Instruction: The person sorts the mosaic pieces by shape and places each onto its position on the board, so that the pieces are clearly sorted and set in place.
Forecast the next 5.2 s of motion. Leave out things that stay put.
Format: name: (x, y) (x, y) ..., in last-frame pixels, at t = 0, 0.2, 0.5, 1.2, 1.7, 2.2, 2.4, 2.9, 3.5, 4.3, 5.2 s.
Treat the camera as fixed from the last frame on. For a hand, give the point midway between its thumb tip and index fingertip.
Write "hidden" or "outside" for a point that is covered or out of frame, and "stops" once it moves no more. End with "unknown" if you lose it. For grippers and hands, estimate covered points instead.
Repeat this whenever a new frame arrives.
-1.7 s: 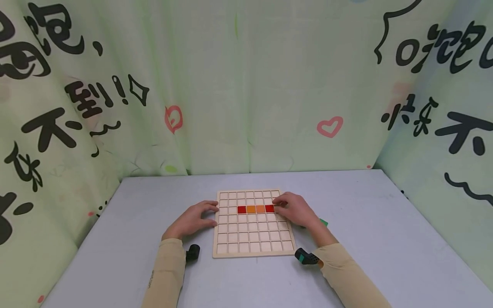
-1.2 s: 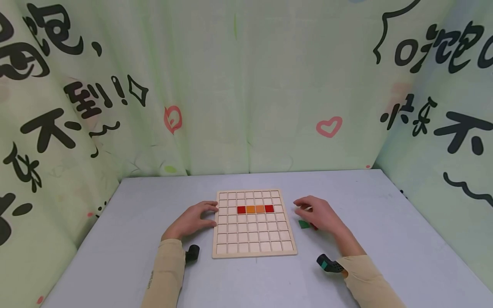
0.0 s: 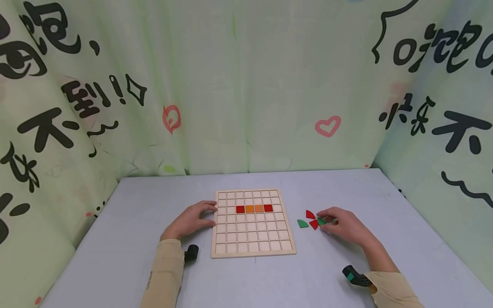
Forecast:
green quarter-circle tile: (321, 222) (321, 222) (321, 221) (322, 220) (320, 219) (319, 219) (319, 218) (310, 212) (278, 214) (256, 213) (244, 218)
right hand: (323, 220) (324, 221) (323, 220) (324, 219) (326, 218) (324, 219) (324, 218) (316, 213) (285, 215) (263, 212) (252, 217)

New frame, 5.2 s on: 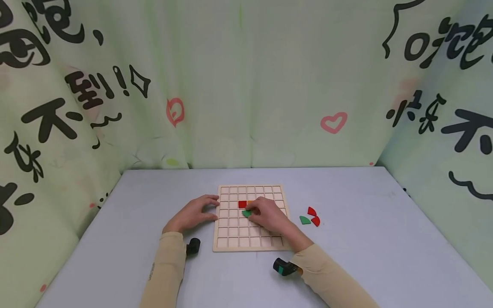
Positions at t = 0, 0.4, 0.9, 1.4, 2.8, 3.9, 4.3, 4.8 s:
right hand: (255, 212) (251, 213) (251, 212) (251, 212) (252, 211) (258, 207) (275, 207) (295, 210)

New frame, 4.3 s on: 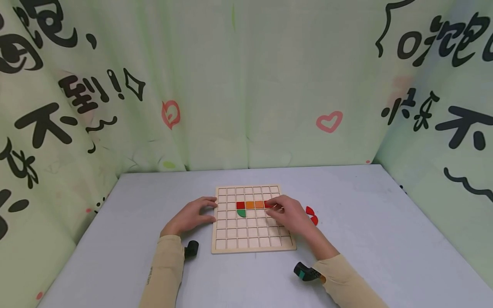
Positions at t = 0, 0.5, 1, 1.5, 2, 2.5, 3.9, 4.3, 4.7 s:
green quarter-circle tile: (302, 219) (302, 219) (302, 219) (302, 218) (299, 219) (299, 219) (290, 210) (282, 208) (266, 213)
right hand: (273, 207) (292, 210) (304, 214) (306, 218) (303, 218) (305, 219) (296, 208) (288, 208) (272, 213)

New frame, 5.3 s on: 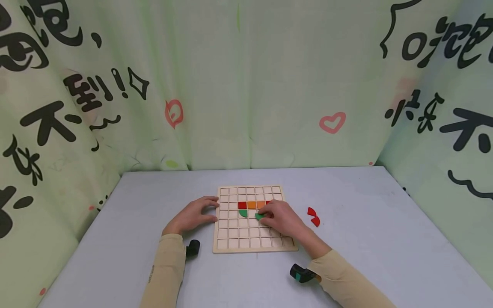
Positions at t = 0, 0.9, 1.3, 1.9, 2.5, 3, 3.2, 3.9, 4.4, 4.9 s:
right hand: (265, 216) (259, 213) (258, 212) (260, 212) (260, 212) (260, 211) (261, 211) (287, 206) (310, 207) (315, 210)

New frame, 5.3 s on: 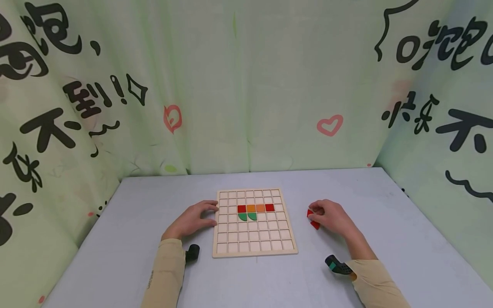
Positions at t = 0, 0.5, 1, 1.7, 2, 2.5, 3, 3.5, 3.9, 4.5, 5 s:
red quarter-circle tile: (310, 213) (309, 212) (301, 215) (300, 215) (300, 214) (292, 211) (276, 215) (264, 218) stops
right hand: (314, 212) (311, 210) (306, 214) (306, 214) (304, 214) (297, 211) (282, 215) (270, 217) stops

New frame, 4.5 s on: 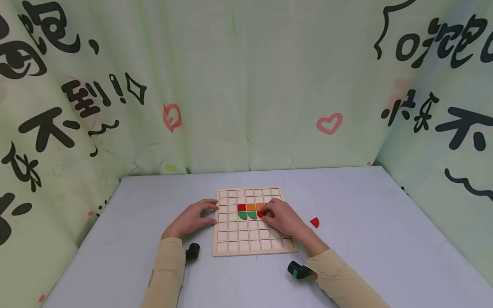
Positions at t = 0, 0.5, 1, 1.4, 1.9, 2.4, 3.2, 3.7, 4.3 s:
right hand: (268, 215) (268, 213) (268, 213) (268, 213) (272, 210) (280, 211) (311, 214) (317, 218) (316, 220)

